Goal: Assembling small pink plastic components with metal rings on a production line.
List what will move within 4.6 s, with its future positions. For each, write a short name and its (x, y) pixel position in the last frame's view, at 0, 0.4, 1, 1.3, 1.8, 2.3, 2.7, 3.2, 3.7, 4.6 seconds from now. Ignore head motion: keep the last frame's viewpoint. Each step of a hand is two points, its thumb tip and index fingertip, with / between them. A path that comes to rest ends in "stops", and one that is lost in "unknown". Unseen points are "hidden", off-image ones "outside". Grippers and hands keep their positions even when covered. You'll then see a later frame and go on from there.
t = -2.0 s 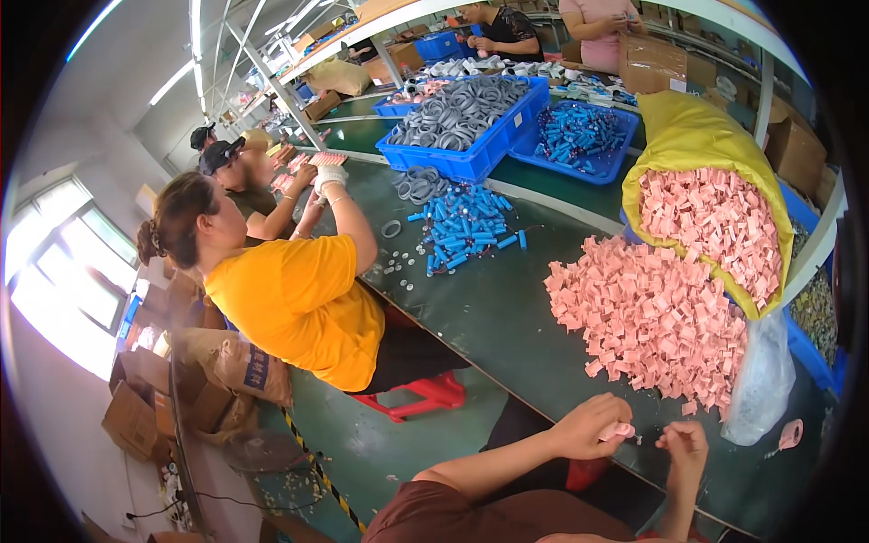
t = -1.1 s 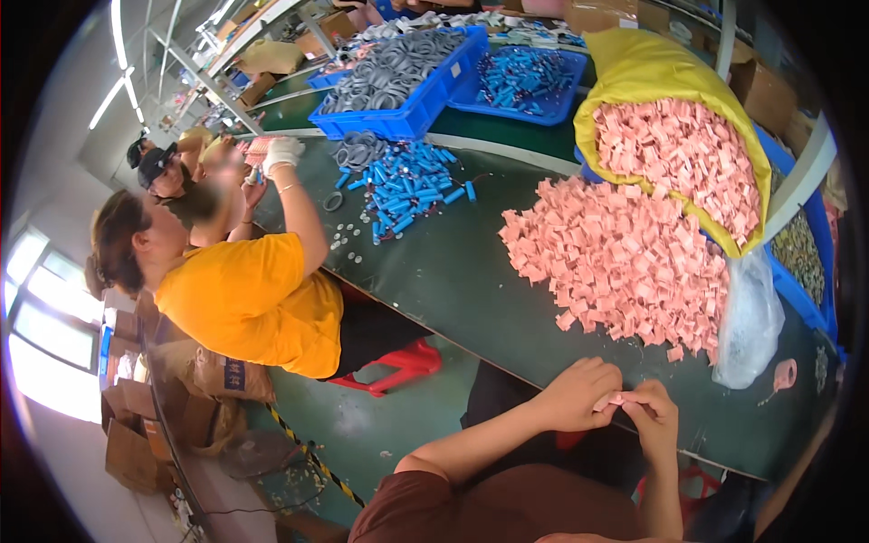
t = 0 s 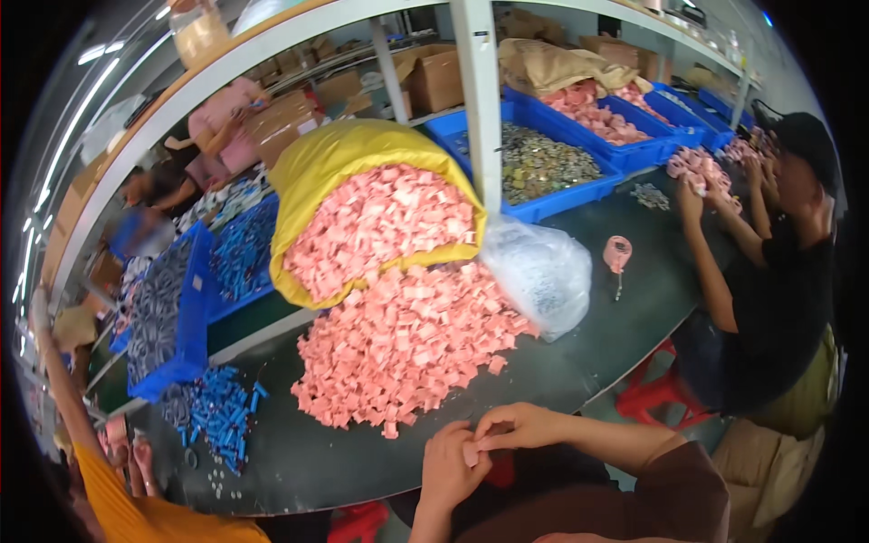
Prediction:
pink round plastic housing with wired circuit board: (470, 452) (474, 449) (471, 454) (474, 454) (470, 452) (470, 454) (470, 452) (472, 448) (475, 452) (278, 450)
left hand: (485, 451)/(472, 432) (484, 448)/(470, 430) (486, 445)/(475, 438) (488, 446)/(478, 440) (487, 449)/(472, 436) (486, 453)/(473, 440) (479, 453)/(470, 443) (478, 453)/(474, 444) (486, 451)/(483, 442) (298, 468)/(285, 455)

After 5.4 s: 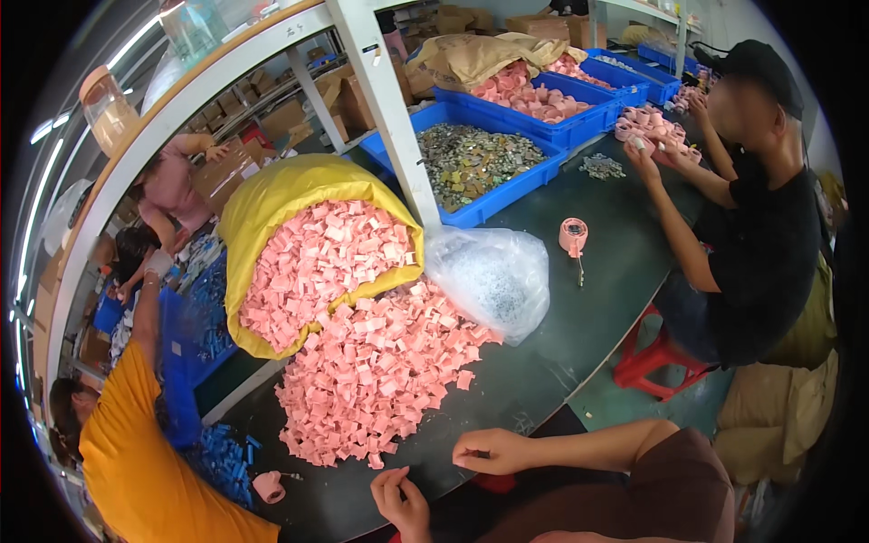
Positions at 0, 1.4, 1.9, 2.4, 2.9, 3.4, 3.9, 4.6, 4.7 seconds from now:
left hand: (400, 477)/(405, 470) (417, 476)/(421, 467) (418, 476)/(422, 466) unknown
right hand: (461, 464)/(458, 461) (460, 482)/(456, 474) (460, 480)/(455, 474) (460, 480)/(455, 474) (456, 481)/(454, 474) (456, 482)/(454, 475) (464, 473)/(461, 470) (542, 346)/(542, 342) (548, 334)/(547, 331)

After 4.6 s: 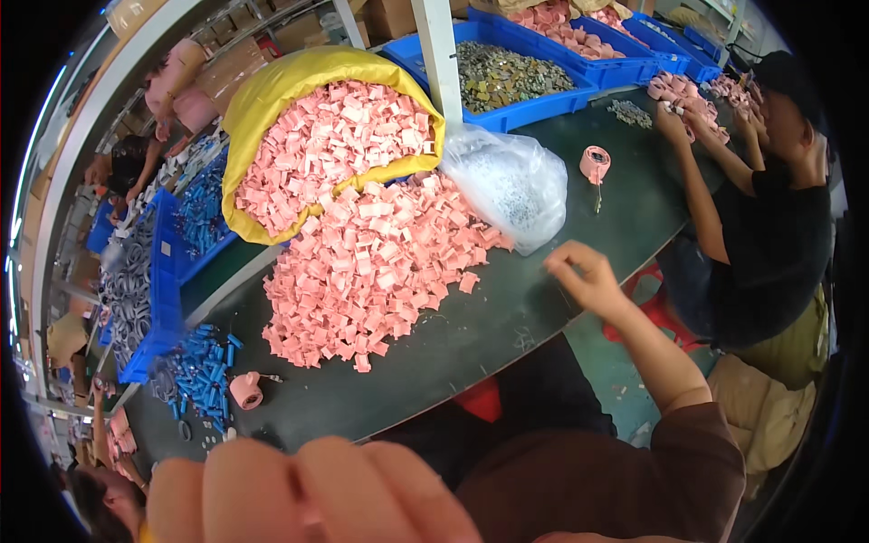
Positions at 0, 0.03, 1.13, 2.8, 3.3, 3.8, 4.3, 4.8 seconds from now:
pink round plastic housing with wired circuit board: (595, 163) (595, 163) (576, 218) (578, 229) (577, 229) (572, 229) (567, 260) (466, 354)
right hand: (550, 266)/(550, 263) (557, 255)/(556, 252) (571, 222)/(573, 205) (580, 240)/(577, 218) (580, 241)/(576, 218) (576, 236)/(573, 216) (576, 273)/(569, 240) (476, 356)/(464, 328)

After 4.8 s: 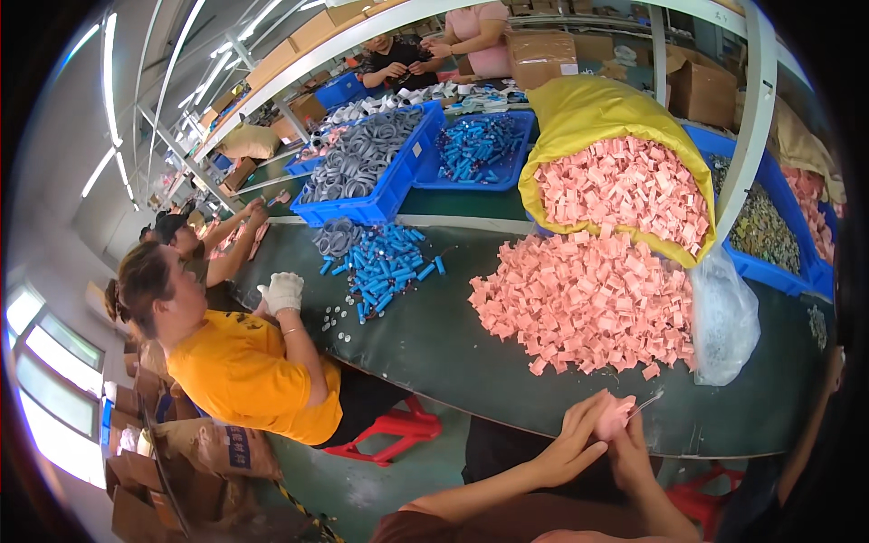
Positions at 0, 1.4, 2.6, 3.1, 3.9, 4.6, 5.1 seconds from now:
pink round plastic housing with wired circuit board: (614, 418) (576, 432) (574, 429) (577, 429) (579, 427) (583, 421) (596, 436)
left hand: (603, 446)/(607, 403) (583, 435)/(586, 417) (580, 428)/(581, 417) (576, 418)/(581, 411) (579, 420)/(580, 411) (588, 419)/(588, 412) (603, 419)/(607, 408)
right hand: (614, 425)/(620, 399) (598, 435)/(598, 427) (590, 430)/(592, 427) (590, 419)/(590, 416) (598, 418)/(595, 415) (643, 389)/(654, 383) (619, 413)/(621, 395)

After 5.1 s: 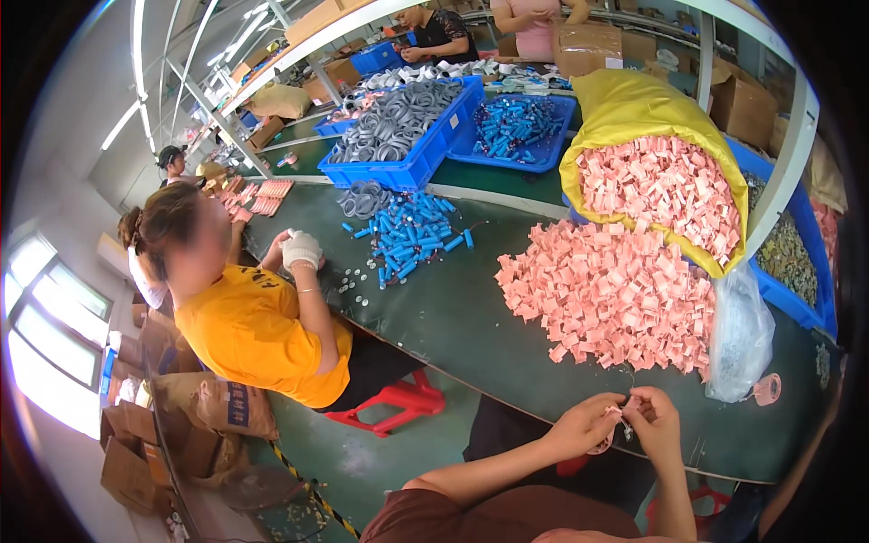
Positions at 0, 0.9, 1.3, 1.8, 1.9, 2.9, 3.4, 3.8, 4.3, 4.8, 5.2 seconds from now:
pink round plastic housing with wired circuit board: (604, 432) (598, 428) (597, 403) (605, 403) (605, 403) (610, 401) (610, 401) (610, 401) (598, 426) (595, 412) (595, 410)
small pink plastic clip: (633, 405) (623, 400) (616, 412) (614, 402) (613, 402) (615, 397) (613, 397) (609, 401) (605, 407) stops
left hand: (614, 416)/(618, 405) (605, 407)/(617, 408) (601, 398)/(600, 391) (606, 403)/(610, 389) (606, 402)/(611, 388) (608, 402)/(612, 390) (609, 402)/(611, 390) (608, 399)/(609, 388) (606, 408)/(604, 404) (602, 416)/(605, 395) (600, 414)/(607, 398)
right hand: (629, 412)/(633, 394) (625, 406)/(628, 384) (613, 420)/(618, 399) (611, 413)/(613, 392) (611, 412)/(613, 391) (607, 408)/(616, 389) (604, 410)/(614, 391) (605, 404)/(615, 387) (615, 413)/(617, 410) (611, 414)/(608, 412) (650, 402)/(651, 399)

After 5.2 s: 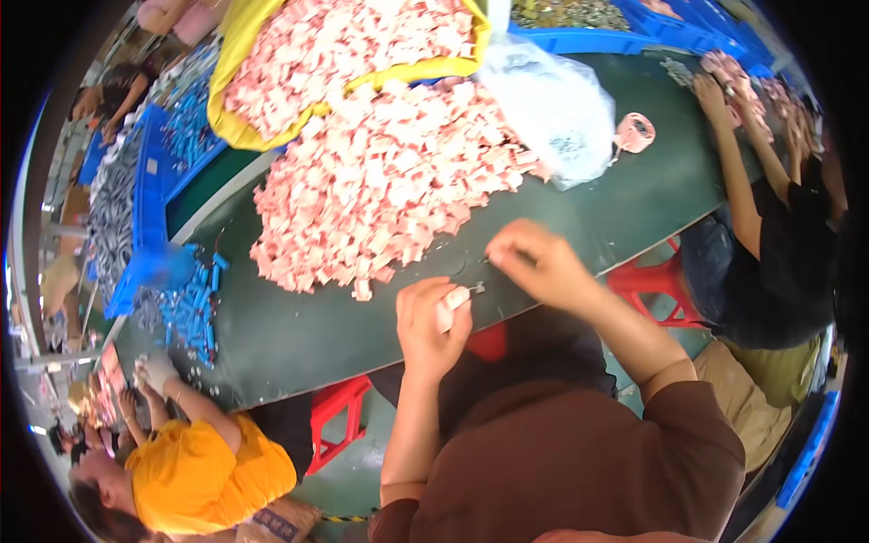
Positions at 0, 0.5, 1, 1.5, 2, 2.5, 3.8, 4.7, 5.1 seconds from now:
pink round plastic housing with wired circuit board: (451, 307) (454, 314) (446, 318) (447, 322) (469, 317) (463, 319) (461, 325) (313, 350) (181, 356)
left hand: (462, 304)/(450, 288) (474, 299)/(460, 283) (472, 291)/(457, 280) (472, 292)/(461, 282) (492, 301)/(480, 283) (489, 301)/(471, 286) (486, 297)/(474, 288) (332, 347)/(317, 343) (372, 319)/(355, 309)
right hand: (502, 251)/(501, 247) (569, 145)/(569, 142) (570, 144)/(571, 142) (572, 129)/(570, 127) (495, 287)/(482, 282) (493, 296)/(479, 290) (490, 279)/(484, 273) (541, 213)/(537, 205) (630, 142)/(639, 119)

